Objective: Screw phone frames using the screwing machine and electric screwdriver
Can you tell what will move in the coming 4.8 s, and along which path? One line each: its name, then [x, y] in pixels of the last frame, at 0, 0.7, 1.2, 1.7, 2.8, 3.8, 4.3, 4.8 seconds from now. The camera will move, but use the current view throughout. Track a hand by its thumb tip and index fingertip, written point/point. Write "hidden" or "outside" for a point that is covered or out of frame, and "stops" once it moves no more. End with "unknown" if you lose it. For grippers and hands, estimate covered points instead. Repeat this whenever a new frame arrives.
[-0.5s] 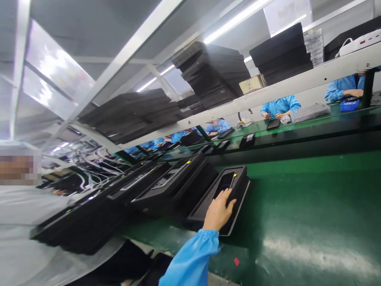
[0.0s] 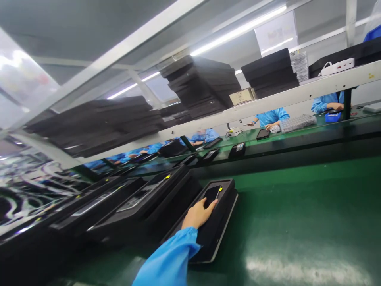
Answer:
black foam tray: hidden outside outside outside [377, 239] outside stops
open phone frame with white battery: hidden outside outside outside [365, 230] hidden hidden [359, 218]
left hand: [215, 200]/[205, 199] [321, 198]/[316, 188] [357, 205]/[351, 190] [357, 208]/[350, 190] [348, 221]/[356, 214] unknown

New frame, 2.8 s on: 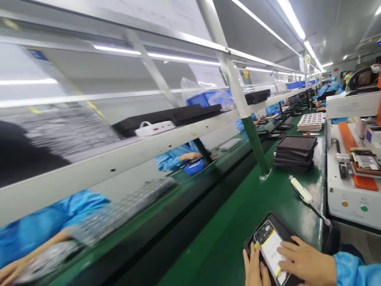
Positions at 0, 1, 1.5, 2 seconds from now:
black foam tray: [275, 253] [288, 219] stops
open phone frame with white battery: [273, 251] hidden hidden [264, 249]
open phone frame with white battery: [365, 162] [365, 162] [362, 159] [345, 166]
right hand: outside/[277, 269] [291, 249]/[294, 241] [350, 167]/[355, 166] [354, 177]/[345, 168]

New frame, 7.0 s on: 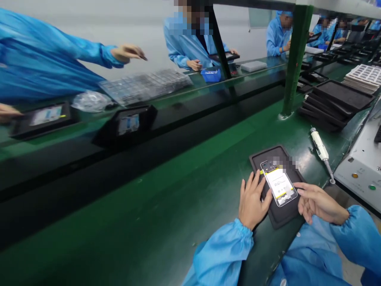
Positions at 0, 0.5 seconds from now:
right hand: [296, 190]/[291, 187] [285, 188]/[289, 191]

